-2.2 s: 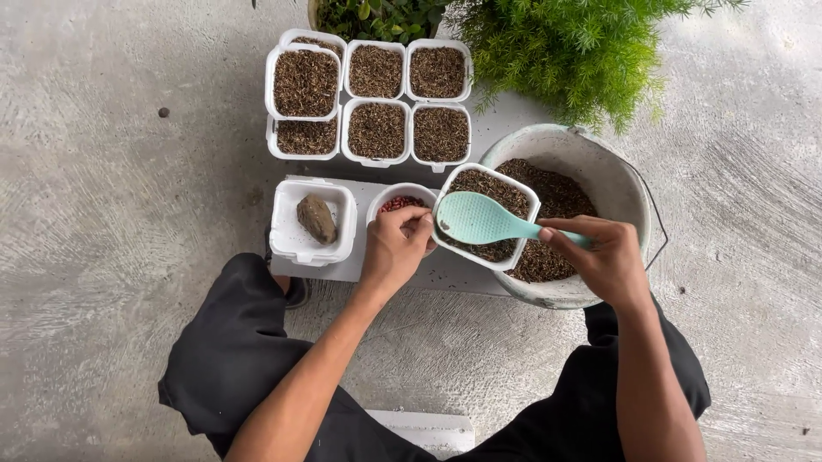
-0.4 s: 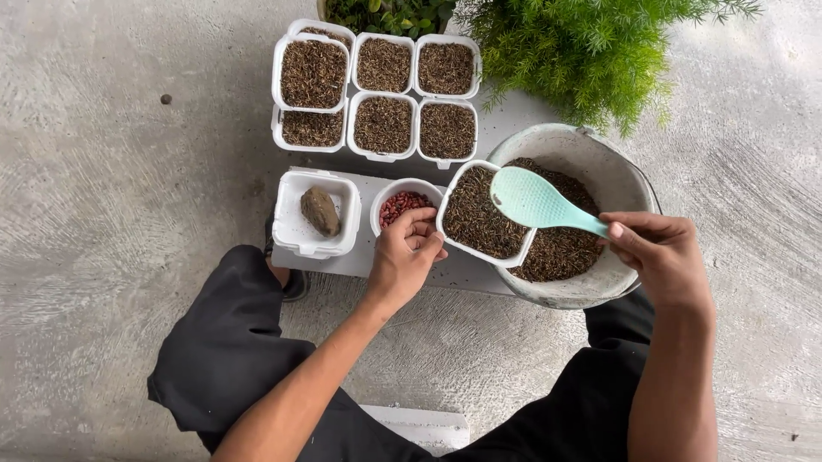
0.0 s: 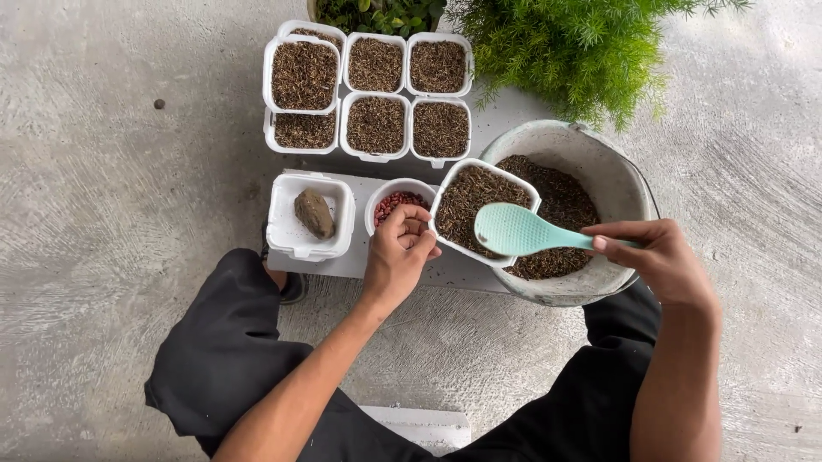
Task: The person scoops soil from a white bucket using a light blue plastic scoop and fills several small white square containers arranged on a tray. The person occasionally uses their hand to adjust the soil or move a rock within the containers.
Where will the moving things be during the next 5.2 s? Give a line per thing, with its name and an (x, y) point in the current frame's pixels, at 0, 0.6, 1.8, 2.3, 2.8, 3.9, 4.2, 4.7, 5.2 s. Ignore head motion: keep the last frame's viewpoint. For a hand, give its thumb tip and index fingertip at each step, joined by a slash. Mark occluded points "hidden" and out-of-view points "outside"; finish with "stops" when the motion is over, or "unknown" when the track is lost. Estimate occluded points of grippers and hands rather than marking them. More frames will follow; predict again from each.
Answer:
light blue plastic scoop: (536, 234) (512, 212) (581, 203) (558, 201) (600, 195) (538, 214) (531, 213) (545, 217) (558, 199)
right hand: (597, 247)/(590, 230) (574, 226)/(567, 214) (611, 213)/(611, 213) (578, 206)/(574, 210) (625, 206)/(621, 204) (581, 224)/(580, 217) (569, 224)/(568, 221) (587, 222)/(594, 218) (574, 209)/(580, 210)

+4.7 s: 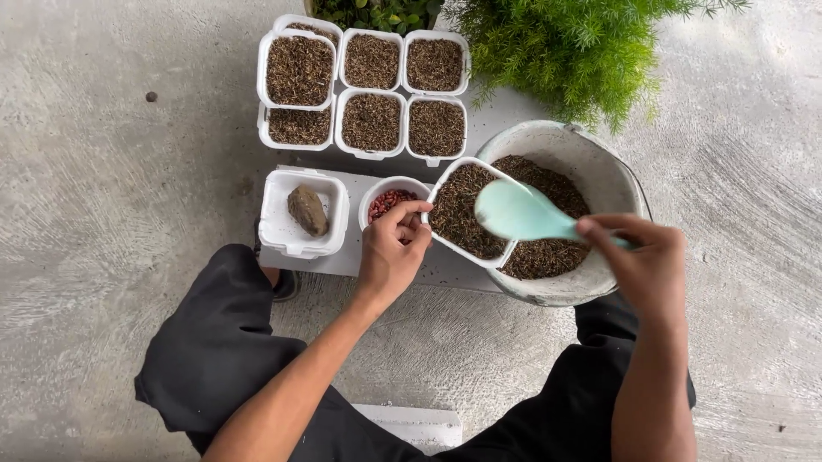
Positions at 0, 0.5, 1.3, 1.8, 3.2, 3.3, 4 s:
light blue plastic scoop: (539, 218) (553, 200) (590, 205) (541, 210) (590, 198) (587, 196) (522, 213)
right hand: (581, 223)/(588, 219) (569, 210)/(575, 211) (609, 220)/(616, 216) (556, 218)/(562, 219) (612, 217)/(612, 220) (611, 214)/(613, 215) (555, 220)/(558, 214)

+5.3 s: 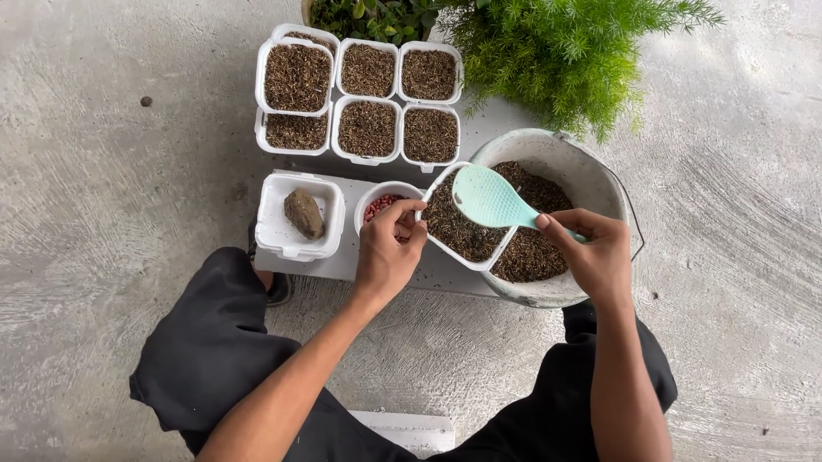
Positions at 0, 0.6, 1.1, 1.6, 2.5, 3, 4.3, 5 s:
light blue plastic scoop: (510, 208) (511, 239) (509, 212) (504, 204) (543, 220) (561, 214) (506, 222) (504, 220)
right hand: (534, 223)/(541, 225) (545, 247)/(551, 238) (546, 227)/(551, 223) (544, 224)/(542, 220) (561, 231)/(563, 235) (583, 226)/(584, 227) (539, 238)/(541, 232) (541, 238)/(546, 229)

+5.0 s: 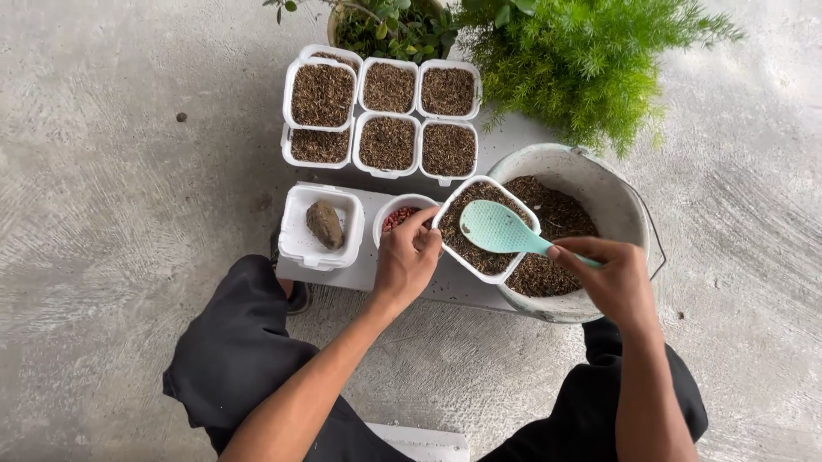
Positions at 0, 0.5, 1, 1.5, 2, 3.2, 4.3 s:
light blue plastic scoop: (519, 235) (515, 238) (538, 231) (519, 229) (524, 215) (536, 257) (570, 230)
right hand: (556, 253)/(560, 244) (558, 252)/(560, 247) (588, 250)/(585, 243) (565, 243)/(558, 237) (572, 232)/(565, 226) (590, 266)/(581, 255) (599, 247)/(598, 242)

